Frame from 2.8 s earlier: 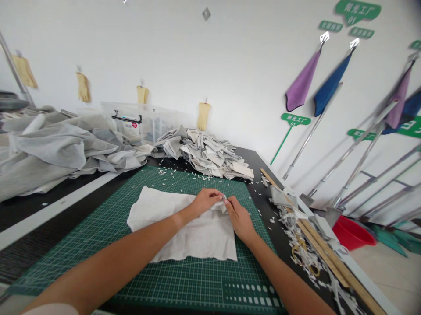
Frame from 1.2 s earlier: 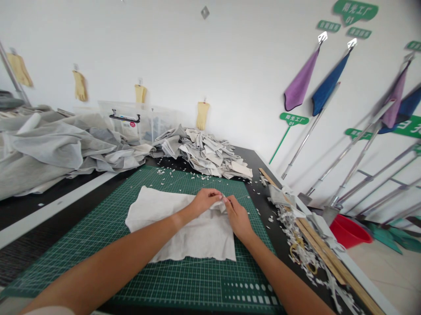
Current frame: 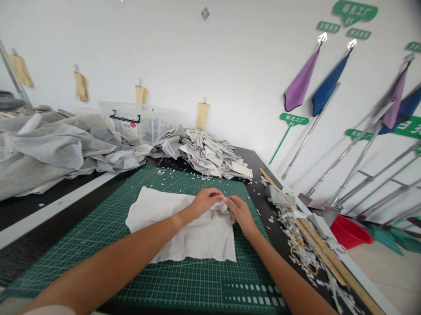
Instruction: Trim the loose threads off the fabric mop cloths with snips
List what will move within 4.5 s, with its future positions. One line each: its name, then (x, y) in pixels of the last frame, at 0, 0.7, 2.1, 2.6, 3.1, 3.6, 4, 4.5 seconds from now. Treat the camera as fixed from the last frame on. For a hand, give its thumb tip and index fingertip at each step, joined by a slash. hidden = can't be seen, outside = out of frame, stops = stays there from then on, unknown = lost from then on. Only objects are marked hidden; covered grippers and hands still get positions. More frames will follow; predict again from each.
white fabric mop cloth: (186, 229) (192, 224) (202, 237) (200, 221) (183, 217) (178, 203) (197, 171) (220, 194)
blue thread snips: hidden (230, 212) (251, 200) (253, 212) (241, 233) (230, 218) (279, 164) outside
left hand: (223, 196)/(224, 197) (220, 159)/(221, 159) (217, 123)/(216, 125) (204, 105)/(203, 109) (195, 97)/(193, 97) (182, 90)/(184, 86) (142, 59)/(143, 47) (135, 70)/(124, 57)
right hand: (225, 199)/(226, 204) (224, 201)/(228, 213) (241, 206)/(257, 214) (243, 225)/(249, 225) (226, 254)/(224, 251) (216, 221)/(221, 230) (268, 165)/(265, 169) (344, 141)/(332, 148)

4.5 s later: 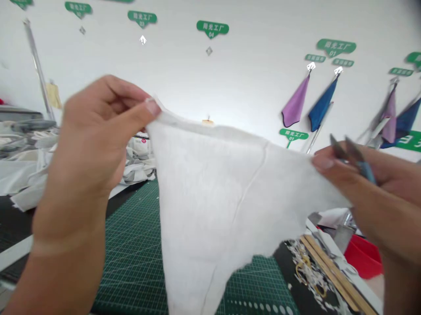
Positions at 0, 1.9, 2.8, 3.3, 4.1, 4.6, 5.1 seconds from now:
white fabric mop cloth: (220, 201) (188, 264) stops
blue thread snips: (357, 161) (229, 210) hidden hidden hidden hidden hidden
left hand: (166, 118)/(160, 111) (219, 211)/(219, 210) (218, 205)/(218, 210) (218, 208)/(219, 211) (218, 208)/(218, 213) (218, 209)/(219, 214) (220, 208)/(220, 211)
right hand: (308, 163)/(304, 168) (222, 210)/(222, 213) (224, 209)/(223, 219) (222, 211)/(224, 220) (222, 211)/(223, 220) (222, 211)/(223, 220) (226, 207)/(226, 214)

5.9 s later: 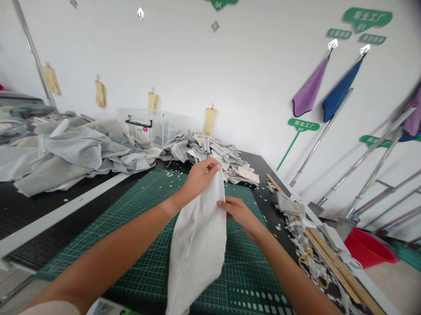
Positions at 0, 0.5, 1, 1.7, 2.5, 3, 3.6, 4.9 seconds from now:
white fabric mop cloth: (199, 238) (207, 182) (206, 157) (230, 209) (119, 156) stops
cream fabric mop cloth: (248, 174) (248, 174) (248, 174) (248, 174) (248, 174) (242, 168) (238, 166) (207, 220)
left hand: (218, 166)/(221, 168) (187, 99)/(188, 100) (161, 82)/(164, 84) (239, 188)/(238, 191) (134, 166)/(131, 165) (163, 168)/(162, 169) (191, 177)/(191, 176) (205, 200)/(205, 205)
right hand: (220, 202)/(215, 207) (237, 197)/(239, 205) unknown

